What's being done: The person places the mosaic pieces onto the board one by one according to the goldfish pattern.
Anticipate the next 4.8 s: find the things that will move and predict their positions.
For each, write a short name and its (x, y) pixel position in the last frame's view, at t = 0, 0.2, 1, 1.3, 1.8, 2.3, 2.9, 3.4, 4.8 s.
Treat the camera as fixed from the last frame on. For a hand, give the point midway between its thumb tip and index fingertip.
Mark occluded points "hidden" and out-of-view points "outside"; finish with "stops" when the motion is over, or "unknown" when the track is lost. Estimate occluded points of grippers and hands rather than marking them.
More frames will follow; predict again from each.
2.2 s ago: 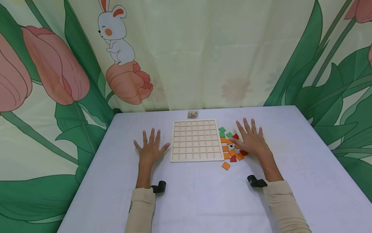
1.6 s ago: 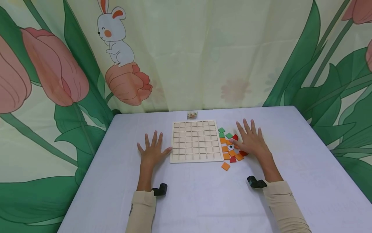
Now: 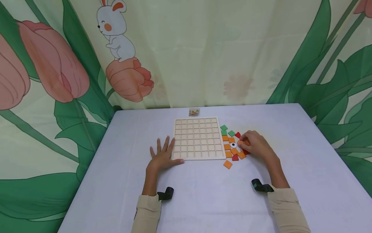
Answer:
round orange mosaic piece: (240, 143) (237, 139) (200, 138) (192, 137) (182, 134) (178, 131) stops
right hand: (242, 142) (238, 139) (201, 138) (193, 138) (183, 134) (179, 131) (179, 130) (180, 131) (216, 130)

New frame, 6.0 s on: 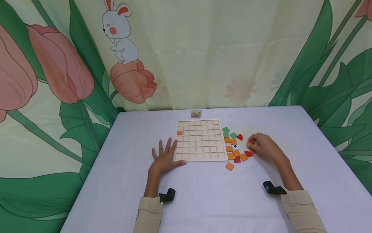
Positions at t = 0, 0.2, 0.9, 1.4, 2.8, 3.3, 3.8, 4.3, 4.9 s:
round orange mosaic piece: (249, 144) (248, 144) (247, 142) (233, 142) (191, 145) (181, 144) stops
right hand: (250, 145) (250, 145) (249, 143) (235, 143) (193, 145) (183, 144) (181, 143) (181, 144) (189, 139)

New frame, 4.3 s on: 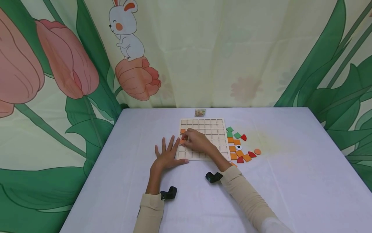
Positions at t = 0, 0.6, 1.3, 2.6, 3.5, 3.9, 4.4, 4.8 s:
round orange mosaic piece: (257, 151) (257, 151) hidden (258, 150) (253, 145) (239, 145) (222, 148) (210, 150)
right hand: (184, 142) (192, 138) (223, 136) (258, 151) (255, 147) (241, 147) (223, 148) (211, 151)

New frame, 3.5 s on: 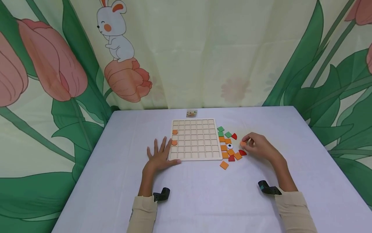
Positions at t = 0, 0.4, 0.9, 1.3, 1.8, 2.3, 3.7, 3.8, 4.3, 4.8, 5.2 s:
round orange mosaic piece: (243, 144) (230, 144) (213, 147) (201, 150) (189, 151) (183, 148) stops
right hand: (245, 145) (231, 146) (214, 147) (203, 150) (189, 151) (183, 148) (182, 149) (182, 149) (183, 148) (193, 143) (209, 138)

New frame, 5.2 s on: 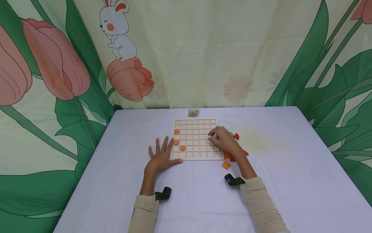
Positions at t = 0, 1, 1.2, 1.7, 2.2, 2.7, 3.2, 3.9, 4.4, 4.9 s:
red quarter-circle mosaic piece: (237, 137) (237, 135) (237, 135) (237, 136) (237, 136) (237, 136) (234, 134) (216, 131) (203, 133) (195, 135)
right hand: (211, 138) (238, 136) (238, 136) (239, 137) (240, 137) (240, 137) (236, 134) (218, 132) (205, 134) (197, 135)

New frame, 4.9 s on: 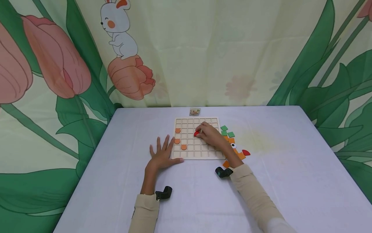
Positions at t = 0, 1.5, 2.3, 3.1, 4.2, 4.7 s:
right hand: (198, 134) (194, 130) (193, 130) (196, 131) (223, 135) (228, 139)

